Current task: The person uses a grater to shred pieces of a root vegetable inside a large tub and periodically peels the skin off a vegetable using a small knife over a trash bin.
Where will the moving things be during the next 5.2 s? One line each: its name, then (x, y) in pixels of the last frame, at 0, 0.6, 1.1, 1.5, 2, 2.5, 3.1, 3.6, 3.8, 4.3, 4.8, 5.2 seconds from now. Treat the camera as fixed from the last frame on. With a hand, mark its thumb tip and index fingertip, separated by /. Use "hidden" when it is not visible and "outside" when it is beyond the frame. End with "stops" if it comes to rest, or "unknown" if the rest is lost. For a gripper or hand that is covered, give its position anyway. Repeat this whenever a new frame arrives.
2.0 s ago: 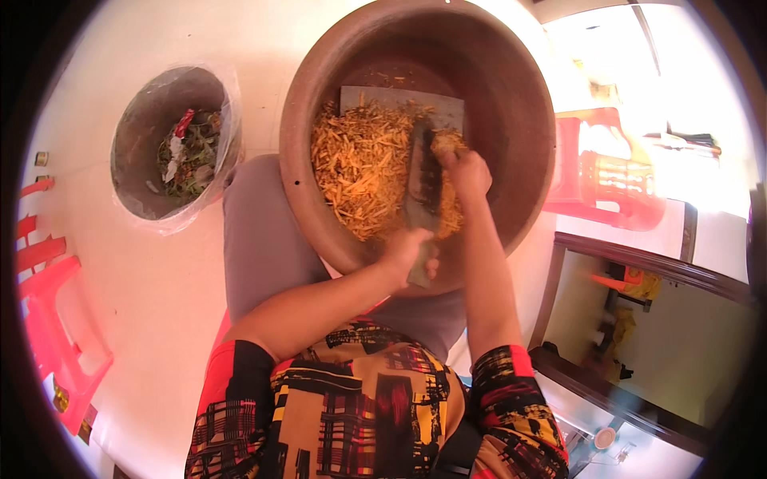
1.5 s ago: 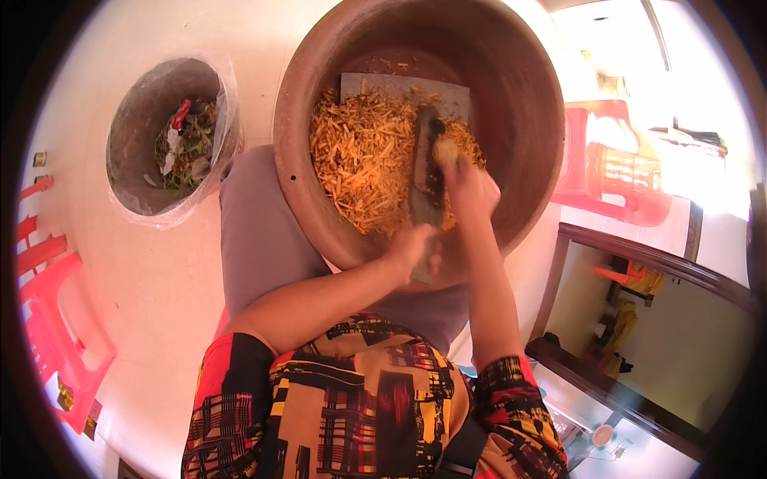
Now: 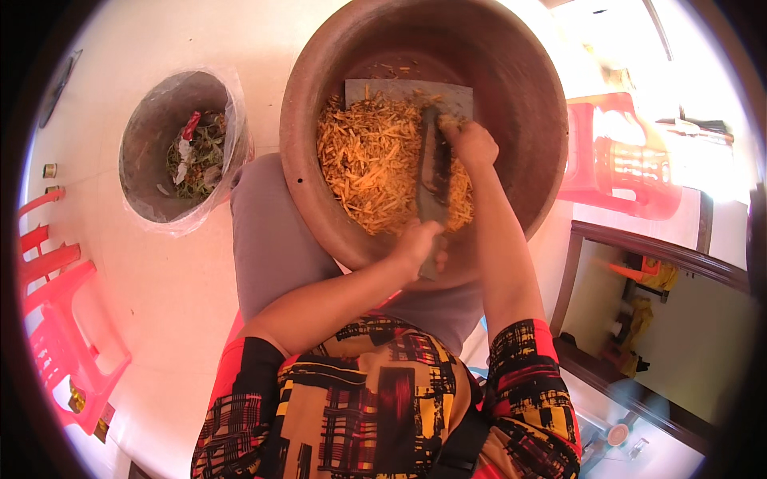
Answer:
flat metal grater with green handle: (433, 189) (422, 177) (430, 194) stops
yellowish root vegetable chunk: (448, 125) (435, 142) (445, 130) (442, 189) (441, 136) (440, 126) (444, 138) (442, 189) (435, 143) (441, 193) (438, 134) (437, 139)
right hand: (448, 129)/(461, 138) (438, 159)/(454, 166) (441, 124)/(457, 133) (446, 198)/(462, 197) (445, 145)/(459, 155) (442, 128)/(455, 139) (444, 142)/(457, 149) (445, 195)/(460, 192) (436, 147)/(451, 152) (445, 193)/(459, 192) (442, 139)/(454, 151) (443, 145)/(452, 154)

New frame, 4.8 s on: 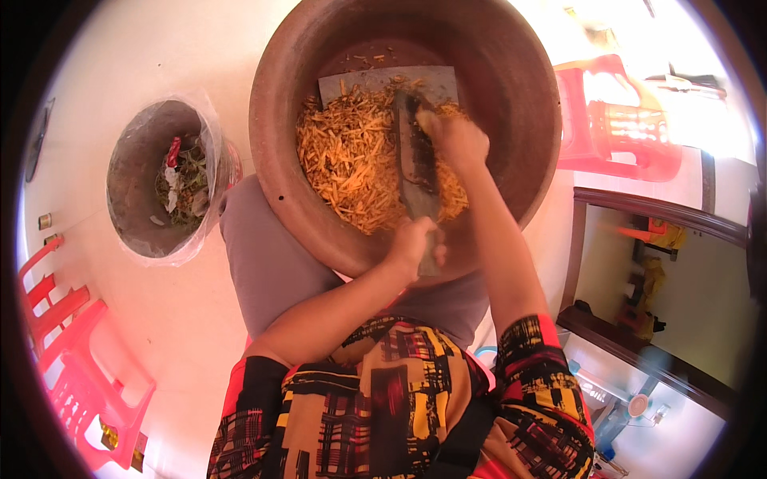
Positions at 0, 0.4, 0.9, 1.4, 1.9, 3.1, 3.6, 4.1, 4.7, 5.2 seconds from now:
yellowish root vegetable chunk: (427, 120) (427, 126) (431, 184) (428, 139) (424, 138) (437, 115) (438, 115) (429, 163) (433, 182) (437, 135)
right hand: (432, 125)/(447, 135) (433, 131)/(445, 139) (441, 187)/(452, 181) (432, 147)/(447, 152) (432, 148)/(445, 159) (431, 122)/(443, 126) (433, 117)/(442, 118) (432, 167)/(441, 169) (442, 185)/(451, 188) (436, 138)/(445, 140)

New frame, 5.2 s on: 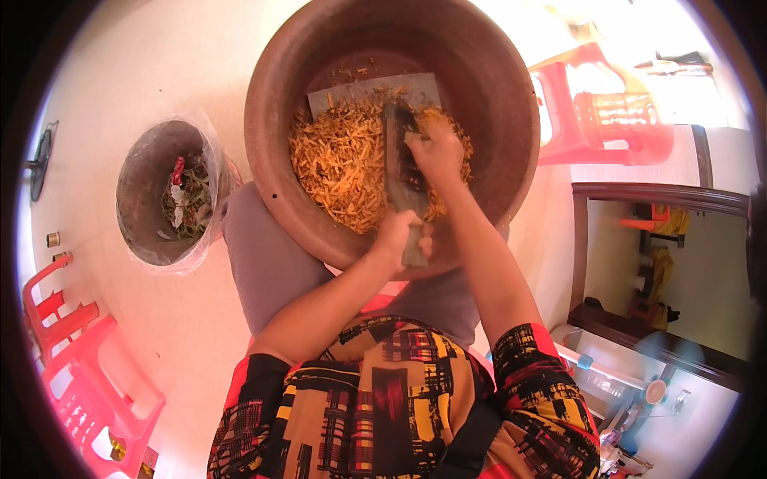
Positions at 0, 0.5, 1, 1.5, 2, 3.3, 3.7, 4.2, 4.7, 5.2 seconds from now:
flat metal grater with green handle: (404, 182) (405, 187) (406, 184) (403, 189) (405, 185) (408, 185) (404, 185) (407, 189) (407, 187) (351, 134)
yellowish root vegetable chunk: (416, 137) (416, 118) (414, 127) (411, 165) (409, 133) (421, 119) (407, 150) (410, 179) hidden hidden
left hand: (417, 222)/(421, 224) (418, 229)/(420, 227) (417, 227)/(421, 227) (422, 233)/(426, 235) (418, 223)/(422, 226) (419, 232)/(422, 227) (422, 226)/(427, 225) (423, 232)/(428, 230) (411, 228)/(416, 222) (345, 170)/(371, 157)
right hand: (415, 139)/(425, 140) (413, 122)/(422, 124) (414, 128)/(420, 130) (417, 169)/(424, 173) (410, 131)/(423, 132) (423, 129)/(427, 126) (412, 158)/(413, 152) (417, 186)/(419, 185) (433, 126)/(435, 126) (385, 138)/(387, 143)

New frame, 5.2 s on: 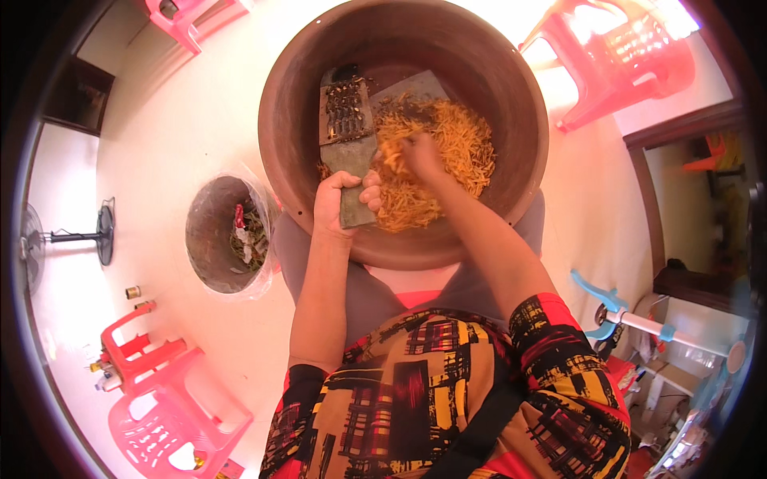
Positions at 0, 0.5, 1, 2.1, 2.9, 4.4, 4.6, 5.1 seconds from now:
flat metal grater with green handle: (349, 148) (377, 150) (421, 176) stops
orange root vegetable chunk: hidden (454, 131) (436, 150) (437, 144) (428, 118) (429, 130) (434, 113) (435, 140)
left hand: (352, 179)/(374, 162) (377, 187)/(388, 186) (430, 203)/(437, 204) (446, 210)/(447, 211) (445, 208)/(446, 211) (442, 198)/(444, 200) (443, 203)/(446, 205) (449, 207)/(450, 211)
right hand: (400, 142)/(406, 146) (464, 122)/(459, 128) (446, 139)/(453, 146) (437, 136)/(450, 140) (428, 109)/(440, 113) (429, 120)/(444, 127) (430, 113)/(441, 116) (437, 132)/(450, 139)

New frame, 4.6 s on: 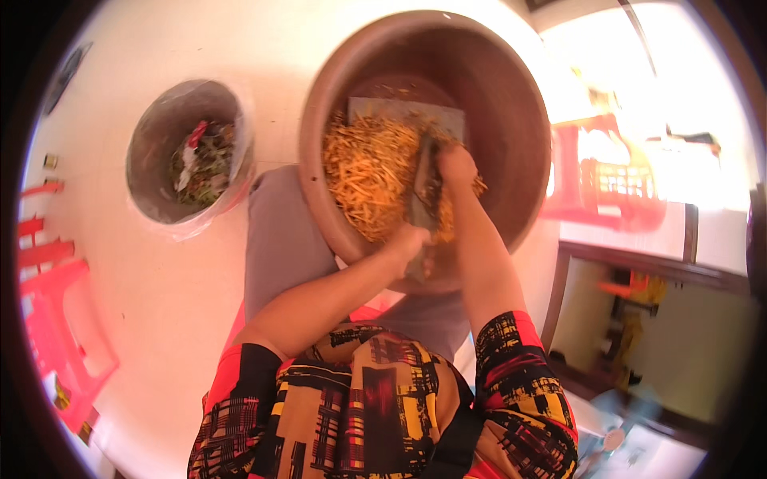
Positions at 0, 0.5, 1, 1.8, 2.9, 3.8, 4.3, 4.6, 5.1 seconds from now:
orange root vegetable chunk: (443, 148) (437, 174) (431, 212) (440, 173) (435, 202) (435, 184) (435, 194) (434, 201) (431, 176)
right hand: (441, 147)/(446, 155) (445, 169)/(449, 181) (441, 196)/(447, 208) (448, 170)/(451, 179) (444, 191)/(450, 201) (442, 174)/(448, 180) (446, 151)/(449, 157) (441, 187)/(447, 195) (438, 166)/(445, 174)

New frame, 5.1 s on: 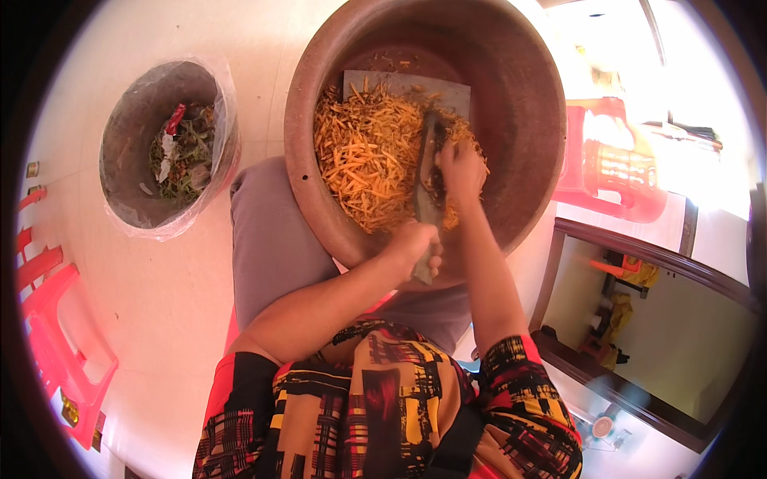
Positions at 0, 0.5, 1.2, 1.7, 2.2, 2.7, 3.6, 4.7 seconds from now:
orange root vegetable chunk: (441, 158) (445, 162) (451, 167) (447, 174) hidden hidden hidden hidden
right hand: (449, 148)/(455, 156) (458, 136)/(461, 142) (457, 146)/(458, 158) (453, 157)/(448, 152) (451, 133)/(455, 130) (450, 130)/(457, 134) (450, 130)/(453, 137) (446, 145)/(448, 147)

